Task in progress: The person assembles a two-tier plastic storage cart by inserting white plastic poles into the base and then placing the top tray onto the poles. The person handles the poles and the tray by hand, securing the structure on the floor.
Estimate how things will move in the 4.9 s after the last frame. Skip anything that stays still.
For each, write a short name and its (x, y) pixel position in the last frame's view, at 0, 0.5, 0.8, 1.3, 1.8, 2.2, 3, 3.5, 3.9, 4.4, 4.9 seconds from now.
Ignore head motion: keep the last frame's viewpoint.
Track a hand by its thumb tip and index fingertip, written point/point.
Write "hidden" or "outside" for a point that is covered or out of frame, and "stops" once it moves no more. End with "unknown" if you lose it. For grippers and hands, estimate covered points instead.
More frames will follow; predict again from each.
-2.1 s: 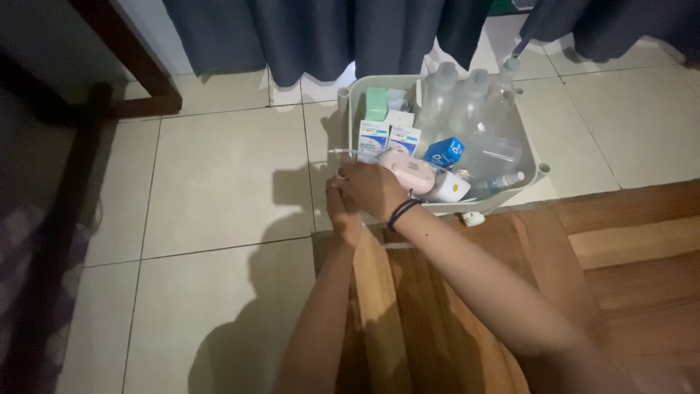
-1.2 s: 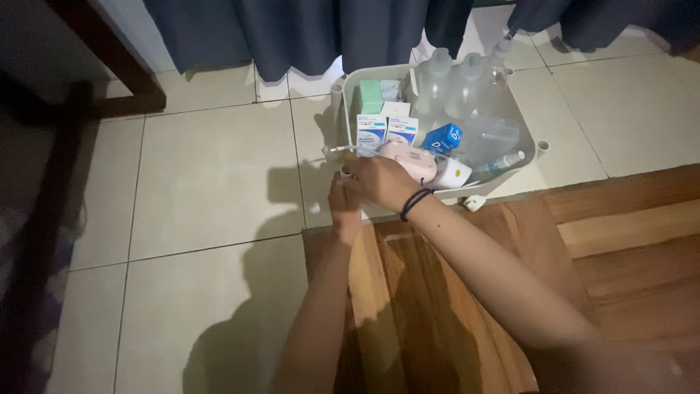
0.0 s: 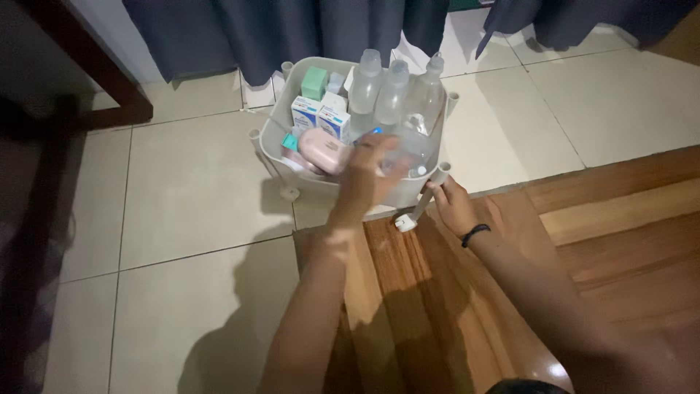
white wheeled cart base filled with toiletries: (354, 134) (353, 128) (348, 128) (346, 127) (347, 129) (348, 130) (352, 128) (353, 131) (346, 133) (325, 135) (331, 142)
left hand: (406, 161)/(395, 142) (432, 175)/(423, 169) (429, 173)/(424, 168) (426, 175)/(425, 169) (424, 177)/(420, 165) (427, 179)/(421, 173) (435, 179)/(425, 163) (254, 136)/(254, 132) (251, 158)/(256, 156) (222, 157)/(227, 158) (260, 141)/(248, 134)
right hand: (431, 184)/(429, 181) (431, 180)/(432, 173) (429, 181)/(426, 176) (429, 180)/(430, 172) (414, 205)/(429, 183) (403, 237)/(406, 221) (427, 204)/(433, 186) (445, 150)/(439, 154) (443, 138)/(436, 142) (422, 138)/(415, 142) (428, 138)/(432, 136)

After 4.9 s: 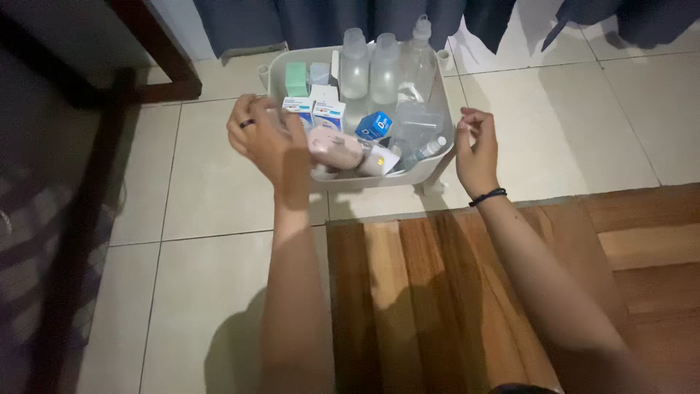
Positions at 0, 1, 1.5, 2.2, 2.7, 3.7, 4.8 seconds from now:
small blue box: (373, 126) (387, 130) (315, 98) (324, 104) (378, 138) stops
left hand: (290, 117)/(279, 109) (393, 150)/(380, 123) (323, 105)/(305, 79) (330, 109)/(316, 84) (374, 135)/(361, 126) (364, 74)/(357, 76) outside
right hand: (460, 122)/(464, 120) (429, 146)/(429, 131) (427, 148)/(426, 132) (428, 149)/(426, 134) (426, 149)/(423, 135) (444, 115)/(439, 100) outside

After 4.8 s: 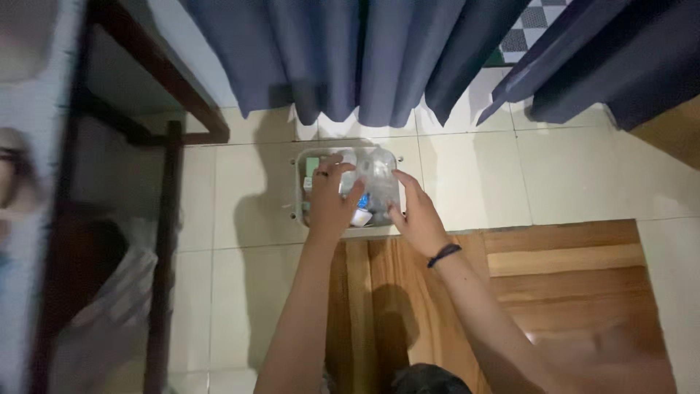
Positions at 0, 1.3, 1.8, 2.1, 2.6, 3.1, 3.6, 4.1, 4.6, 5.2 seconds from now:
left hand: (362, 182)/(351, 168) (214, 333)/(198, 284) (64, 308)/(65, 252) outside outside outside outside outside outside outside
right hand: (390, 204)/(396, 170) (340, 368)/(359, 297) (138, 343)/(150, 255) (75, 210)/(63, 127) outside outside outside outside outside outside

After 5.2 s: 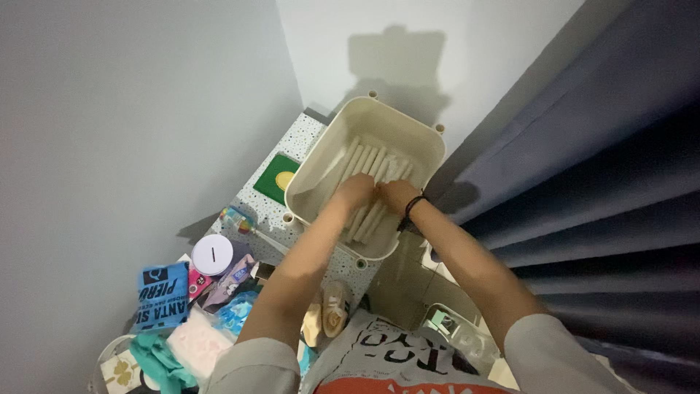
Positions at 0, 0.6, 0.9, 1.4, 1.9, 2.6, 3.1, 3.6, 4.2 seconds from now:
bundle of white plastic poles: (366, 195) (373, 189) (377, 191) (374, 184) (375, 194) (458, 313) outside outside outside
left hand: (370, 194)/(365, 196) (375, 196)/(367, 193) (378, 200)/(366, 195) (371, 181)/(366, 188) (374, 178)/(375, 183) (431, 252)/(430, 245) (449, 348)/(448, 333) outside outside
right hand: (388, 200)/(383, 192) (386, 196)/(386, 195) (391, 192)/(385, 195) (393, 194)/(383, 182) (387, 188)/(384, 178) (443, 256)/(439, 237) (445, 335)/(435, 304) (436, 393)/(421, 374) outside

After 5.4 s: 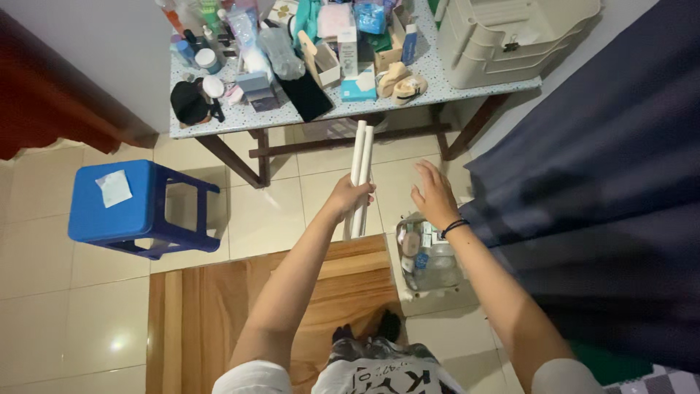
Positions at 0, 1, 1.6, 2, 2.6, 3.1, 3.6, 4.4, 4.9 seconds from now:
white wheeled cart base filled with toiletries: (433, 259) (433, 259) (419, 261) (423, 256) (412, 247) (380, 239) (359, 238) (349, 234) (342, 244)
bundle of white plastic poles: (359, 181) (361, 206) (370, 223) (371, 226) (362, 222) (330, 213) (299, 205) (313, 207) (315, 204)
left hand: (373, 187)/(370, 183) (371, 212)/(364, 208) (378, 229)/(374, 225) (379, 229)/(375, 225) (370, 221)/(368, 217) (337, 212)/(334, 210) (307, 204)/(302, 204) (320, 212)/(313, 205) (321, 201)/(320, 198)
right hand: (413, 188)/(418, 164) (417, 218)/(421, 202) (411, 228)/(412, 219) (409, 221)/(410, 217) (389, 214)/(390, 212) (347, 218)/(347, 216) (387, 201)/(389, 197) (386, 207)/(391, 203) (390, 199)/(398, 192)

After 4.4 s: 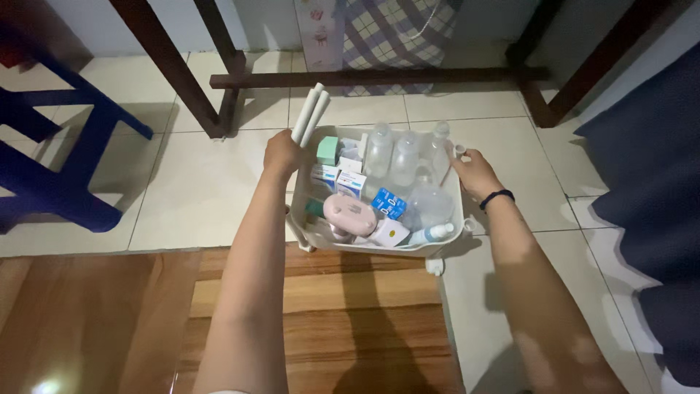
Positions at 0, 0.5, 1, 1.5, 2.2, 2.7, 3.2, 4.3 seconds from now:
bundle of white plastic poles: (297, 137) (302, 104) (395, 147) (388, 138) (335, 176) (347, 191) (352, 199) (345, 197)
single white plastic pole: hidden hidden (404, 153) (458, 141) (477, 136) (469, 137) (473, 135) (477, 95)
left hand: (313, 156)/(298, 140) (318, 110)/(315, 108) (407, 152)/(412, 151) (394, 163)/(396, 156) (330, 183)/(345, 172) (358, 214)/(361, 179) (363, 219)/(361, 185) (416, 122)/(411, 119)
right hand: (451, 160)/(457, 159) (461, 144)/(479, 129) (415, 142)/(405, 149) (469, 127)/(458, 133) (488, 127)/(480, 135) (480, 126)/(474, 133) (480, 126)/(476, 130) (471, 101)/(477, 93)

